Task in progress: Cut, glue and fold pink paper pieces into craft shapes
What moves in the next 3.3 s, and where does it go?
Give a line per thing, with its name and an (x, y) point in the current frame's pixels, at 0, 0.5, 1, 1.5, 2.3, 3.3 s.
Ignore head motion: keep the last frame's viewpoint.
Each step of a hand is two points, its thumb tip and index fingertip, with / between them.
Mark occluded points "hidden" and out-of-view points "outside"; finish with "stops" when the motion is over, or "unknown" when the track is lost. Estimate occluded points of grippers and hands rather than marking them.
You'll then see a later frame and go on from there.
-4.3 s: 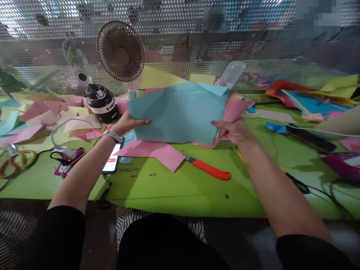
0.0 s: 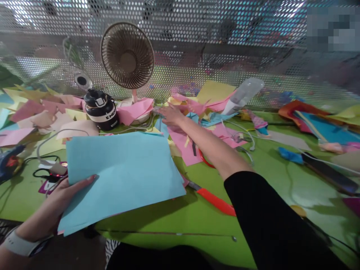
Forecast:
stack of colored paper sheets: (123, 177) (127, 180) (132, 183) (152, 150) (154, 152) (153, 156)
large yellow paper sheet: hidden hidden (169, 102) (147, 117) (152, 136) (156, 138)
right hand: (164, 118)/(161, 114) (170, 117)/(171, 116) (175, 107)/(174, 107) (161, 124)/(158, 123) (148, 163)/(146, 152) (149, 150)/(151, 155)

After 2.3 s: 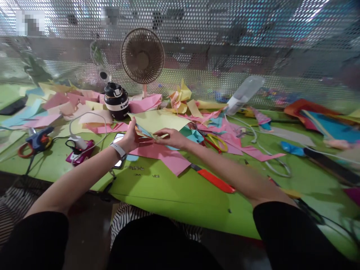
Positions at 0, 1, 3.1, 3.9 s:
stack of colored paper sheets: (160, 135) (159, 136) (155, 107) (168, 113)
large yellow paper sheet: (159, 121) (162, 121) (152, 114) (169, 116)
left hand: (136, 115)/(149, 126) (147, 120)/(156, 131) (134, 124)/(136, 122) (148, 121)/(146, 117)
right hand: (154, 143)/(153, 136) (156, 130)/(158, 136) (197, 96)/(194, 98) (195, 120)/(193, 112)

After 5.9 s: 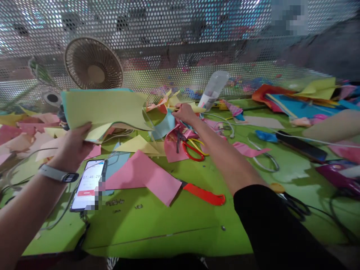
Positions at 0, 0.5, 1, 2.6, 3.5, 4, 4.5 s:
stack of colored paper sheets: hidden (120, 107) (105, 116) (162, 118) (166, 120) stops
large yellow paper sheet: hidden (120, 108) (105, 116) (162, 118) (166, 120) stops
orange-handled knife: (201, 194) (201, 194) (201, 194) (201, 194) (201, 189) (195, 185) (195, 185)
pink folded paper triangle: (135, 173) (135, 173) (135, 173) (135, 173) (138, 166) (128, 185) (132, 186)
pink rectangular paper strip: (164, 185) (164, 185) (164, 185) (164, 185) (168, 183) (166, 192) (166, 187)
light blue rectangular paper strip: (164, 126) (170, 120) hidden (186, 131) (185, 149) stops
right hand: (174, 113)/(173, 113) (184, 105)/(185, 91) (147, 121)/(149, 116) (180, 117)/(178, 114) (204, 194)/(198, 186) (199, 193)/(196, 183) (196, 192)/(195, 186)

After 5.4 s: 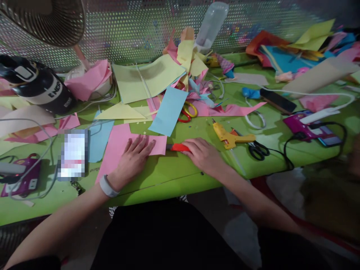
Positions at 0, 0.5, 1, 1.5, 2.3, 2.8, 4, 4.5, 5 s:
orange-handled knife: (180, 148) (178, 154) (179, 154) (178, 153) (176, 152) (173, 150) (188, 154) stops
pink folded paper triangle: (118, 149) (115, 152) (113, 150) (114, 151) (113, 152) (112, 152) (115, 167) stops
pink rectangular paper strip: (155, 145) (153, 160) (153, 158) (154, 159) (155, 160) (155, 160) (119, 102) (119, 126) (123, 145)
light blue rectangular paper strip: (169, 111) (169, 111) (169, 111) (169, 111) (169, 111) (169, 111) (169, 111) (155, 118) (155, 120)
left hand: (142, 155)/(154, 143) (138, 164)/(154, 157) (138, 164)/(153, 156) (139, 165)/(155, 156) (139, 167)/(154, 157) (139, 168)/(154, 156) (115, 85)/(112, 88) (109, 119)/(112, 121) (107, 147)/(108, 147)
right hand: (183, 151)/(181, 146) (186, 158)/(178, 151) (187, 157)/(177, 151) (185, 156)/(177, 149) (181, 155)/(172, 146) (178, 155)/(169, 146) (197, 161)/(191, 152) (169, 98)/(171, 95) (156, 112)/(159, 101)

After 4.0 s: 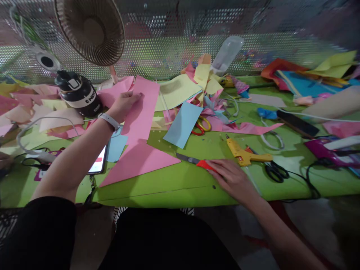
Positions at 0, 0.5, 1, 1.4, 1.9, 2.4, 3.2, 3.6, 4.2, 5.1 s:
pink rectangular paper strip: (141, 110) (138, 130) (135, 148) (130, 147) (121, 139) (112, 130) (115, 190) (117, 200) (96, 164) (149, 121)
light blue rectangular paper strip: (183, 124) (172, 126) (170, 129) (170, 128) (167, 113) (129, 148) (90, 182) (81, 184) (90, 134) (135, 115)
yellow folded paper triangle: (159, 124) (159, 124) (159, 124) (159, 124) (159, 124) (153, 119) (142, 112) (116, 148) (137, 122) (158, 123)
pink rectangular paper strip: (170, 116) (170, 116) (170, 116) (170, 116) (170, 116) (170, 116) (170, 116) (170, 116) (175, 117) (181, 117)
left hand: (142, 95)/(140, 98) (134, 123)/(136, 125) (130, 146)/(130, 147) (123, 144)/(123, 143) (114, 136)/(114, 137) (134, 144)/(131, 135) (91, 168)/(90, 166) (88, 169)/(87, 165) (108, 116)/(107, 109) (147, 124)/(147, 113)
right hand: (211, 172)/(205, 162) (187, 110)/(188, 107) (172, 122)/(175, 112) (177, 118)/(180, 106) (181, 112)/(183, 112) (134, 120)/(138, 119) (150, 119)/(155, 116) (121, 152)/(111, 141) (138, 123)/(138, 114) (175, 130)/(175, 123)

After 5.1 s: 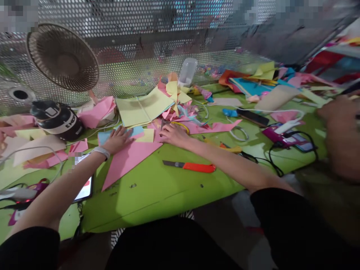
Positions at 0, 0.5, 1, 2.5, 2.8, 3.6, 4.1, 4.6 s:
pink folded paper triangle: (129, 157) (131, 156) (145, 160) (148, 163) (155, 162) (149, 166) (153, 168) (152, 168)
light blue rectangular paper strip: (118, 135) (112, 140) stops
pink rectangular paper strip: (162, 129) (157, 117) (120, 129) stops
left hand: (133, 139)/(132, 129) (134, 155)/(127, 141) (153, 192)/(153, 166) (141, 179)/(155, 168) (139, 175)/(153, 167) (145, 177)/(146, 167) (142, 178)/(141, 163) (143, 178)/(147, 168)
right hand: (159, 141)/(159, 135) (164, 116)/(165, 118) (132, 119)/(138, 123) (173, 169)/(164, 167) (178, 184)/(167, 185) (149, 167)/(153, 171) (142, 157)/(149, 160) (143, 157)/(148, 157)

